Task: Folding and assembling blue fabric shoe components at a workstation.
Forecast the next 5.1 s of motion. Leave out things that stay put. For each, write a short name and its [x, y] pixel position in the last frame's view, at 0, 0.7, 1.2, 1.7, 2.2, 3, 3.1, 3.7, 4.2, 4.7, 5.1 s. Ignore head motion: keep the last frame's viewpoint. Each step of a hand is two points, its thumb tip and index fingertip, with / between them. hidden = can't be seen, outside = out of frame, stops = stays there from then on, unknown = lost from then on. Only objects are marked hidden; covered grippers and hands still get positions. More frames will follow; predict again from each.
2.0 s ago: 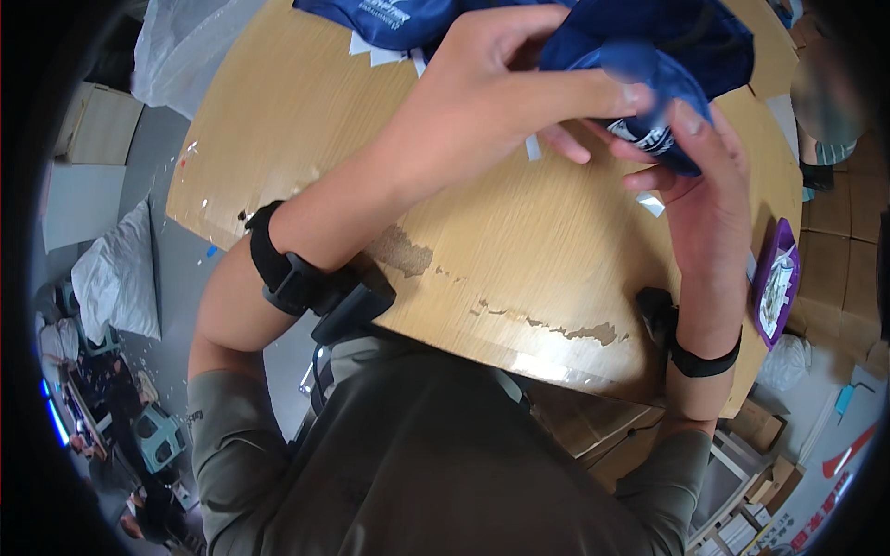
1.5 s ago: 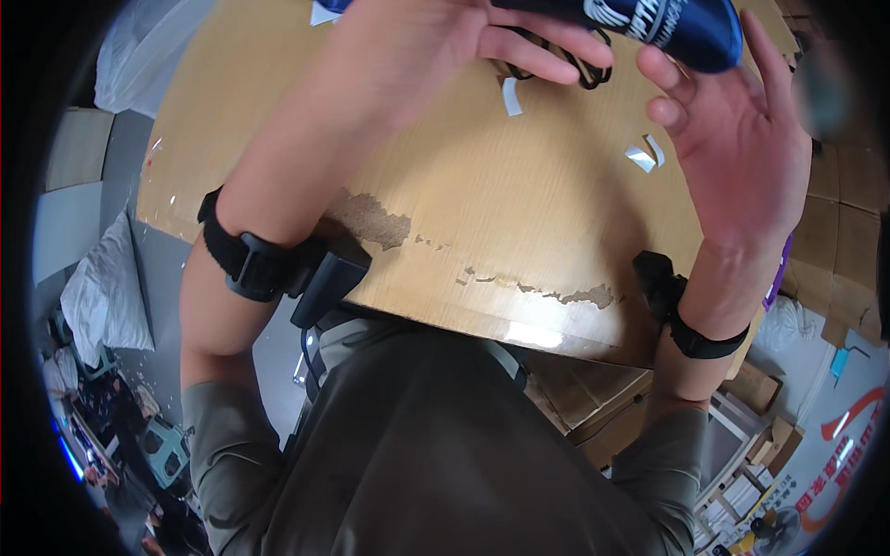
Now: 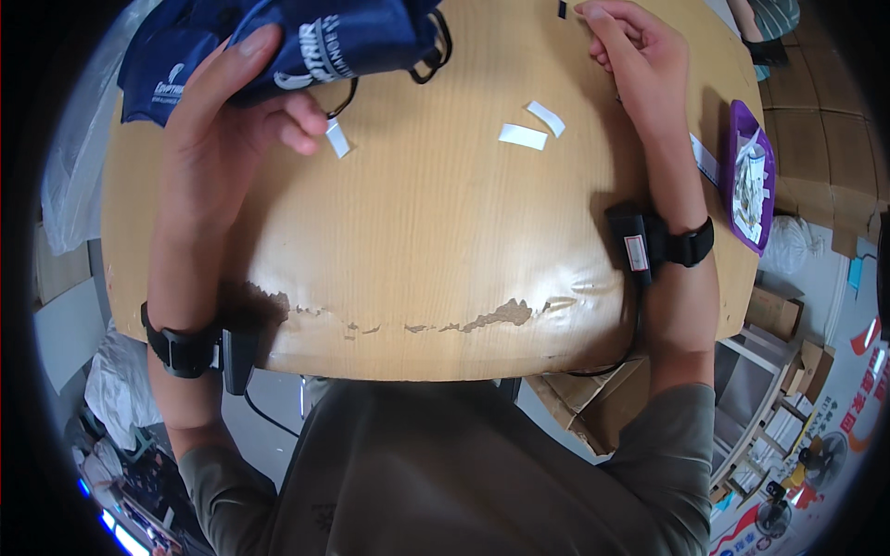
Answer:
navy blue satin eye mask with white logo: [334, 44] [330, 37] [351, 33] [355, 42] [385, 65] [380, 77] [380, 73] [348, 41] [341, 39] [334, 42] [341, 33]
white paper band with blue pattern: [702, 157] [701, 153] [670, 125] [582, 113] [571, 102] [570, 89] [568, 87] [586, 101] stops
left hand: [246, 35]/[304, 54] [256, 51]/[303, 66] [282, 47]/[322, 60] [291, 47]/[328, 46] [319, 72]/[354, 46] [300, 79]/[334, 72] [305, 81]/[341, 67] [323, 68]/[342, 50] [322, 52]/[337, 25] [321, 46]/[340, 35] [328, 51]/[338, 26]
right hand: [595, 9]/[582, 13] [590, 38]/[604, 61] [645, 26]/[633, 51] outside/[536, 4] outside outside outside [425, 20]/[406, 32] [342, 74]/[363, 41] [391, 36]/[382, 25] [414, 37]/[421, 16]

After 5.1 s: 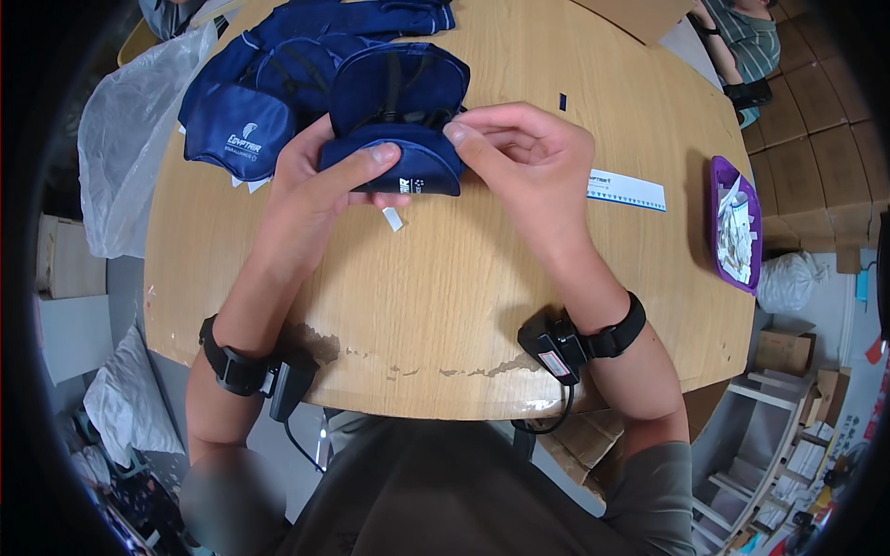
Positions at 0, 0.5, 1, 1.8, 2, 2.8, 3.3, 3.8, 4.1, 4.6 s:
navy blue satin eye mask with white logo: [398, 125] [407, 127] [415, 136] [406, 145] [401, 152] [407, 163] [407, 158] [396, 172] [399, 176] [405, 161]
left hand: [392, 141]/[392, 116] [410, 160]/[406, 122] [414, 166]/[413, 133] [401, 166]/[403, 132] [389, 160]/[388, 135] [397, 160]/[403, 149] [392, 151]/[401, 138] [374, 158]/[378, 154] [370, 163]/[380, 155] [387, 142]/[392, 138]
right hand: [454, 134]/[457, 116] [457, 141]/[451, 123] [452, 144]/[449, 102] [405, 210]/[413, 132] [402, 194]/[403, 140] [412, 173]/[413, 161] [415, 160]/[410, 150] [407, 172]/[403, 142] [399, 210]/[408, 154] [406, 188]/[416, 166]

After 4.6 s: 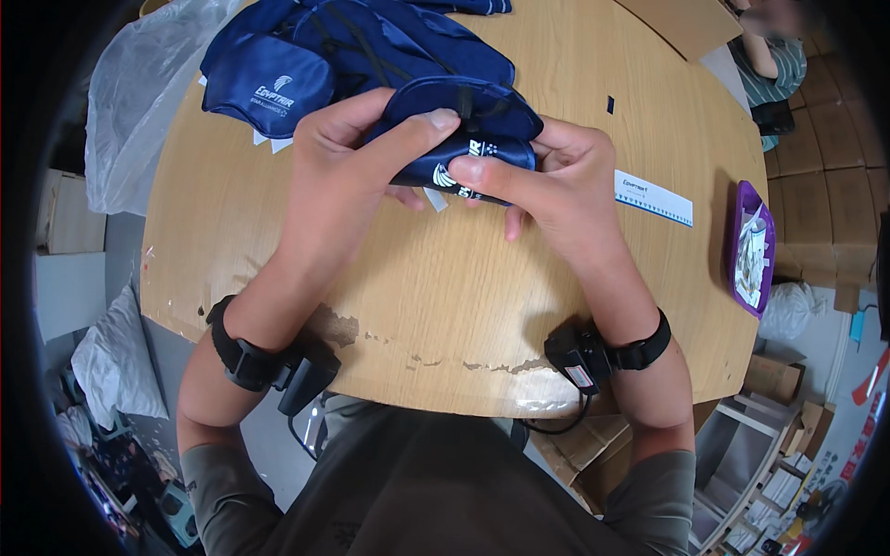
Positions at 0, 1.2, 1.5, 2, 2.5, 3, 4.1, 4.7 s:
navy blue satin eye mask with white logo: [459, 139] [448, 165] [457, 165] [471, 162] [439, 168] [445, 152] [445, 157] [448, 137]
left hand: [444, 116]/[445, 112] [436, 152]/[451, 130] [463, 156]/[459, 102] [468, 160]/[482, 133] [401, 145]/[420, 128] [419, 134]/[435, 113] [429, 139]/[428, 108] [442, 128]/[447, 111]
right hand: [459, 168]/[466, 146] [459, 171]/[465, 128] [484, 157]/[491, 122] [508, 145]/[513, 117] [450, 192]/[457, 130] [457, 165]/[467, 110] [439, 194]/[457, 130] [460, 161]/[464, 116]

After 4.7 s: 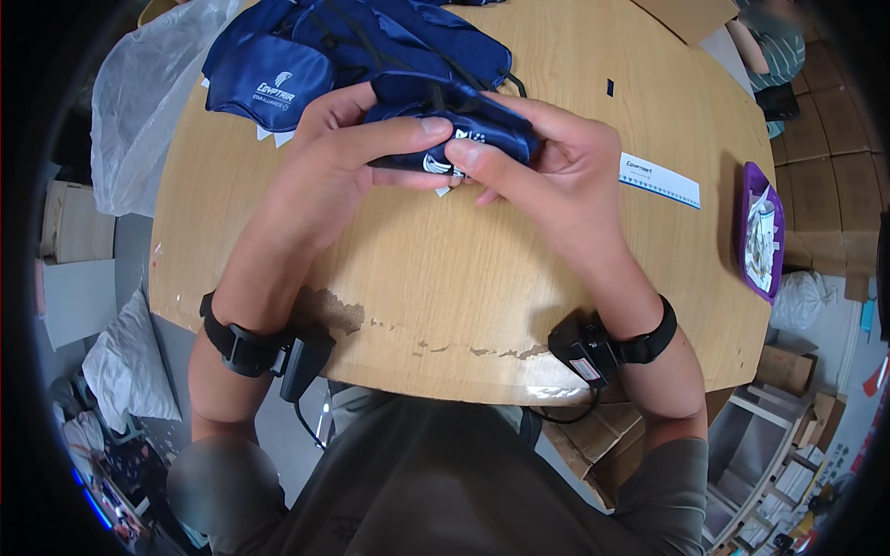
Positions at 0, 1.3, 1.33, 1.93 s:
navy blue satin eye mask with white logo: [448, 128] [462, 170] [466, 169] [455, 160]
left hand: [441, 118]/[447, 102] [460, 164]/[474, 159] [457, 164]/[470, 154] [436, 142]/[446, 131]
right hand: [461, 151]/[463, 107] [482, 158]/[474, 147] [483, 161]/[474, 150] [462, 171]/[471, 125]

